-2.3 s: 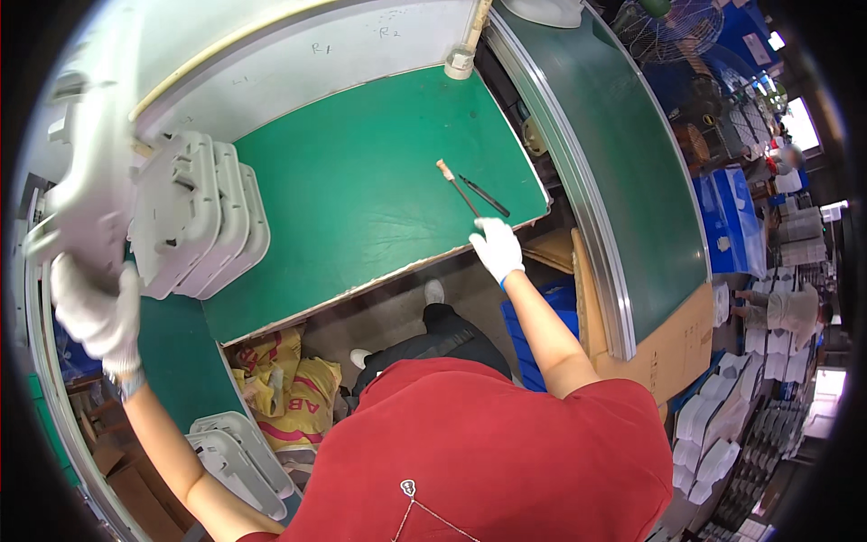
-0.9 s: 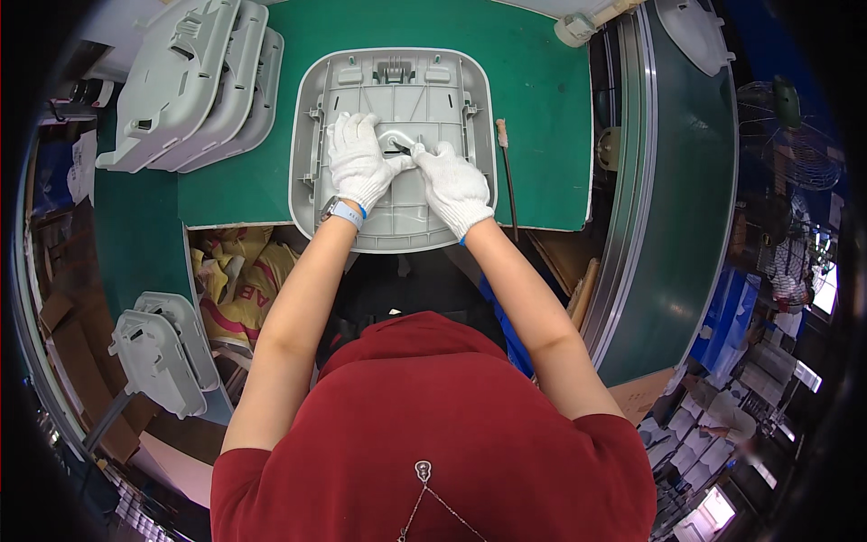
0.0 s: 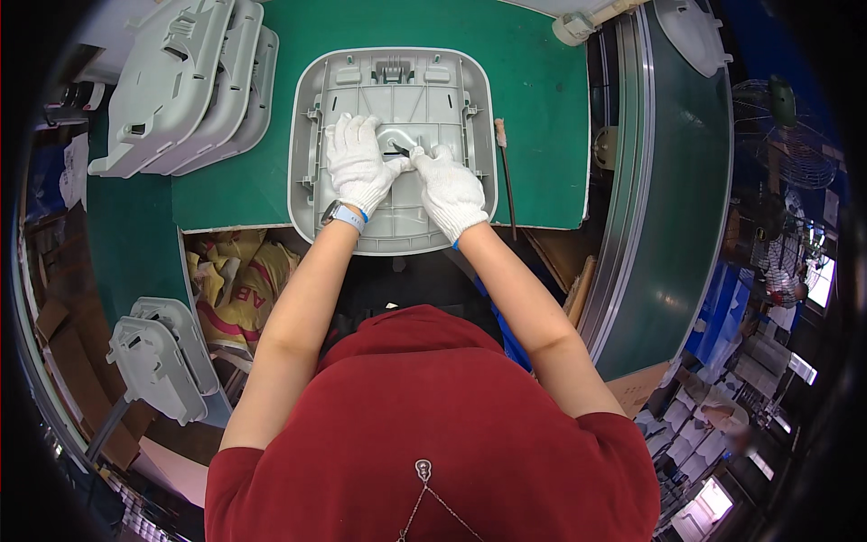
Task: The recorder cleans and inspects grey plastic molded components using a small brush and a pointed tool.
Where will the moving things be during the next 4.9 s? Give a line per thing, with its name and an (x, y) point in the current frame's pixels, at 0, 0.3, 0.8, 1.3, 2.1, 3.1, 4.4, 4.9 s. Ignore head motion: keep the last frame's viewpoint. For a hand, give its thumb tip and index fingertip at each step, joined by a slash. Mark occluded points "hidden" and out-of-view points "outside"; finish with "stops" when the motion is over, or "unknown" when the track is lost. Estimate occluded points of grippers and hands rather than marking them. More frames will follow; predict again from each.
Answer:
small long-handled brush: (507, 176) (507, 176) (511, 160) (533, 114) (476, 224) (504, 216) (455, 230) (520, 180)
black pointed craft knife: (423, 164) (523, 153) (544, 169) stops
left hand: (409, 162)/(372, 119) (390, 156)/(363, 127) (363, 149)/(352, 130) (383, 148)/(369, 117) (389, 145)/(369, 111) (389, 144)/(366, 107) (389, 145)/(365, 108) (371, 255)/(366, 233)
right hand: (424, 173)/(418, 153) (519, 168)/(528, 142) (504, 154)/(514, 135) (505, 95)/(497, 94) (459, 233)/(440, 223) (460, 231)/(461, 232) (408, 226)/(412, 224) (521, 174)/(529, 152)

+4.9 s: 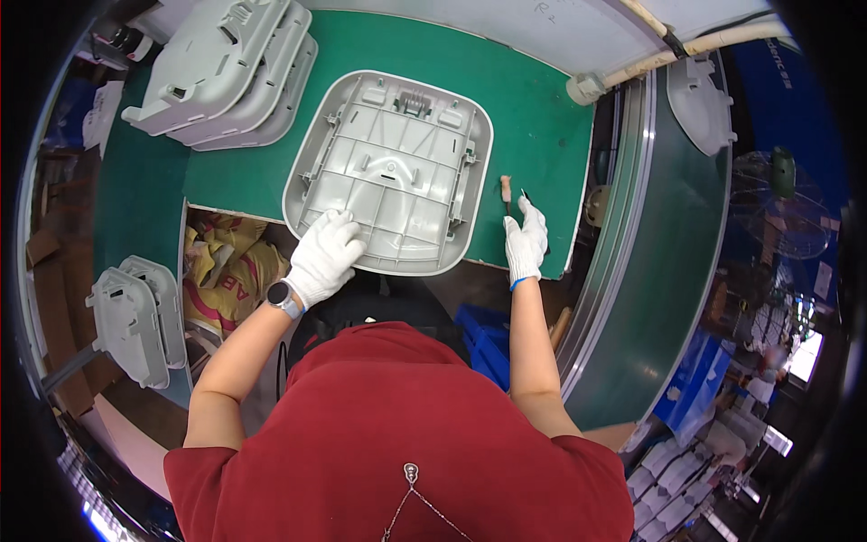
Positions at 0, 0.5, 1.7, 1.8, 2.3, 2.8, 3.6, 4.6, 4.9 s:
grey plastic molded cover: (389, 172) (377, 162) (119, 351) (117, 350) (119, 352) (108, 346) stops
grey plastic molded cover: (210, 61) (210, 61) (210, 61) (210, 61) (210, 61) (210, 61) (183, 48) (380, 190) (392, 185)
left hand: (357, 268)/(357, 245) (307, 218)/(299, 193) (134, 425)/(133, 411) (131, 425)/(131, 412) (128, 425)/(130, 413) (127, 419)/(127, 426) (117, 317)/(100, 307) (281, 191)/(285, 148) (308, 178)/(313, 163)
right hand: (512, 220)/(523, 201) (500, 190)/(494, 180) (119, 317)/(123, 289) (120, 316)/(123, 288) (120, 317)/(125, 293) (119, 265)/(110, 242) (194, 92)/(182, 72) (530, 225)/(544, 207) (541, 216)/(546, 200)

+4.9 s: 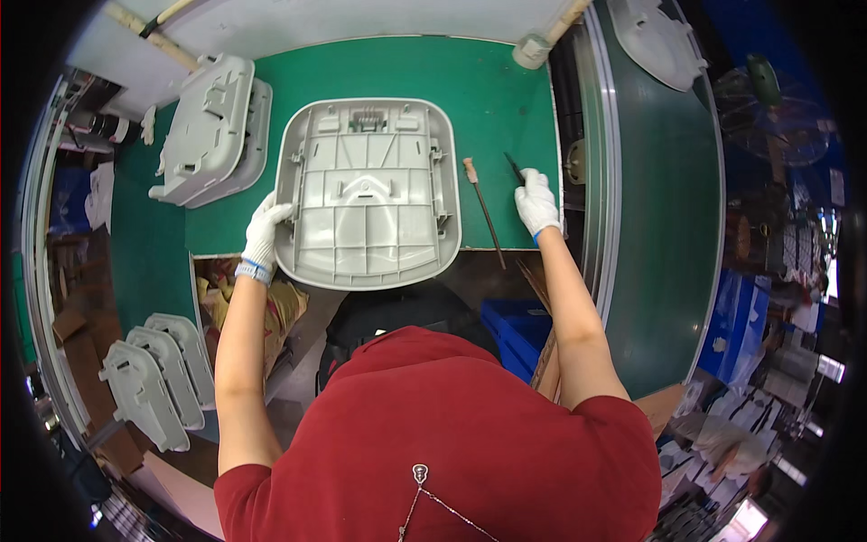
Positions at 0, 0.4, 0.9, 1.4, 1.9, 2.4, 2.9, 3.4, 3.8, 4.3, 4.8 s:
small long-handled brush: (485, 211) (485, 211) (485, 211) (485, 211) (488, 205) (490, 200) (497, 143) (528, 103) (589, 61) (594, 75) (510, 179)
black pointed craft knife: (523, 182) (395, 204) (394, 201) (391, 200) (466, 198) (534, 200) stops
left hand: (288, 205)/(291, 191) (374, 204)/(342, 153) (385, 203)/(347, 159) (384, 202)/(348, 158) (382, 195)/(363, 170) (370, 182)/(360, 172) (372, 188)/(360, 172) stops
right hand: (523, 189)/(525, 172) (404, 210)/(386, 184) (398, 210)/(386, 194) (397, 209)/(387, 196) (462, 196)/(462, 163) (482, 190)/(487, 171) (472, 135)/(463, 128) (497, 90)/(508, 87) (562, 48)/(566, 51) (576, 57)/(575, 55) (500, 179)/(489, 165)

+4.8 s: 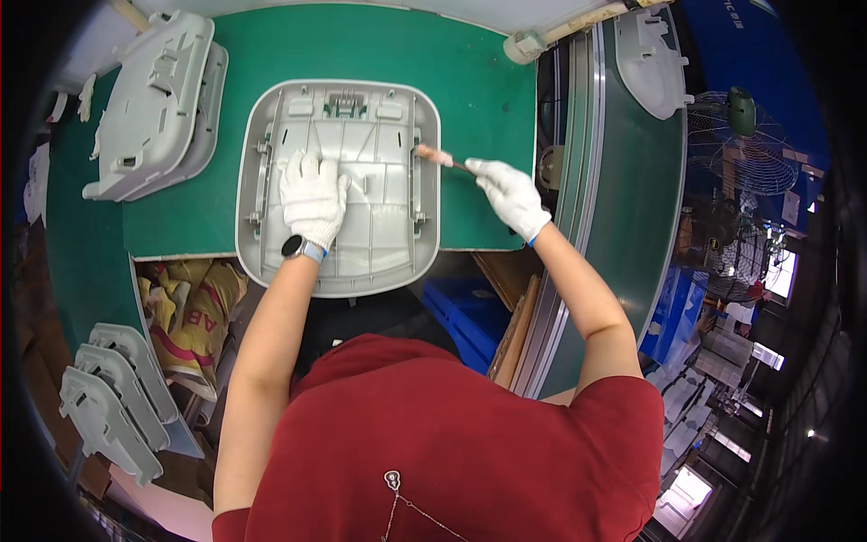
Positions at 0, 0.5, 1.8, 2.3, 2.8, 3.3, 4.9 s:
grey plastic molded cover: (339, 186) (339, 186) (343, 182) (391, 160) (128, 328) (105, 459) (95, 456)
small long-handled brush: (490, 180) (461, 263) (487, 219) (462, 198) stops
left hand: (341, 180)/(330, 164) (341, 177)/(330, 161) (333, 278)/(324, 248) (345, 245)/(328, 217) (126, 422)/(115, 395) (152, 524)/(141, 507) (225, 491)/(217, 492)
right hand: (480, 180)/(471, 164) (449, 262)/(437, 258) (481, 222)/(478, 208) (472, 188)/(468, 175) (237, 253)/(220, 225) (99, 434)/(88, 387) (89, 280)/(70, 256)

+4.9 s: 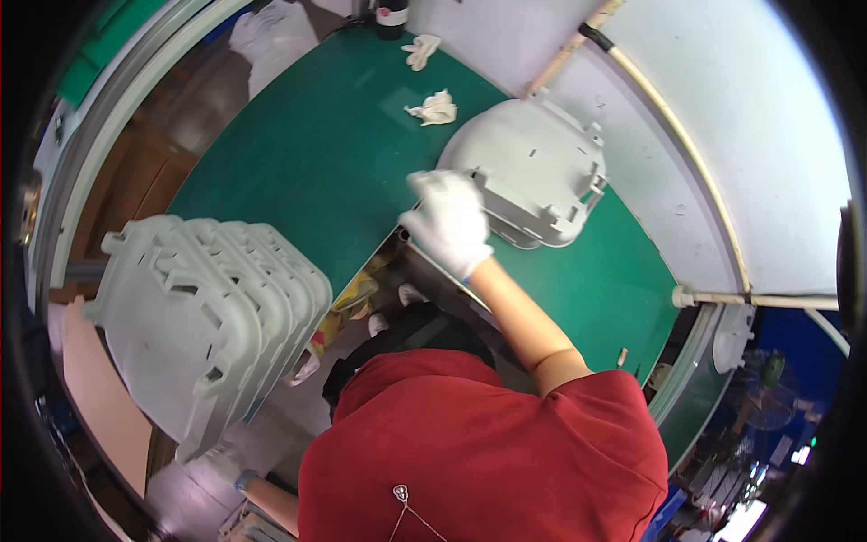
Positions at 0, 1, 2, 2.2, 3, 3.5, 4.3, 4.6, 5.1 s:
grey plastic molded cover: (528, 163) (480, 249) (552, 345) (563, 336) (585, 329) (588, 330) (597, 334) stops
small long-handled brush: (619, 363) (619, 363) (622, 388) (631, 394) (673, 401) stops
black pointed craft knife: (635, 373) (635, 373) (635, 373) (635, 373) (642, 373) (607, 351) (611, 354) (614, 355) (650, 385)
left hand: (222, 447)/(210, 440) (484, 358)/(521, 367) (543, 334)/(548, 300) (547, 321)/(553, 294) (583, 340)/(595, 302) (583, 341)/(592, 303) (582, 338)/(593, 303) (583, 338)/(594, 304) (588, 332)/(591, 309)
right hand: (409, 217)/(417, 178) (520, 359)/(549, 317) (607, 379)/(612, 370) (614, 382)/(618, 372) (632, 378)/(642, 363) (595, 357)/(593, 338) (588, 358)/(591, 340) (592, 357)/(593, 339) (629, 381)/(641, 369)

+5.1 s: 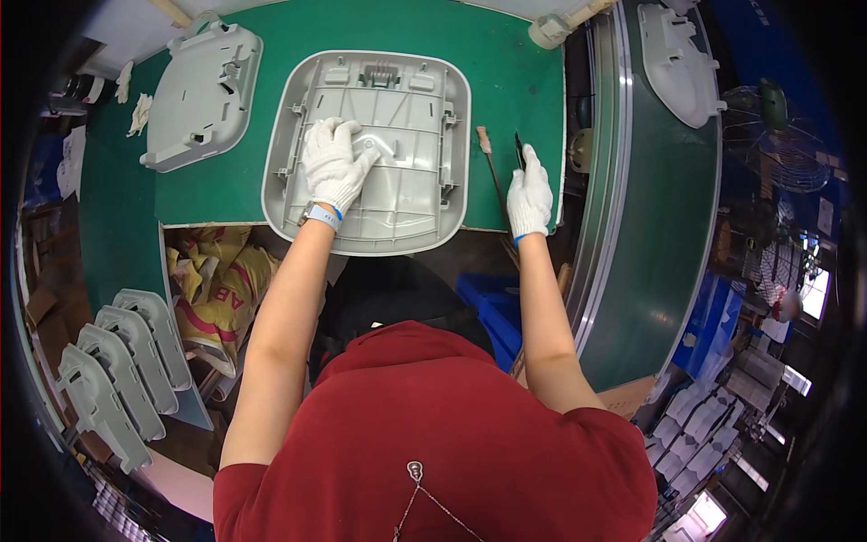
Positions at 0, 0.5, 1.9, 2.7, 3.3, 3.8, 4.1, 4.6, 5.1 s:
small long-handled brush: (496, 182) (507, 178) (412, 229) (435, 204) (435, 206) (440, 191) (440, 191) (466, 157) (512, 174)
right hand: (516, 172)/(524, 146) (498, 169)/(501, 152) (419, 231)/(416, 229) (470, 188)/(469, 182) (455, 199)/(442, 188) (462, 178)/(451, 174) (455, 181)/(450, 177) (468, 152)/(461, 146) (504, 177)/(504, 151)

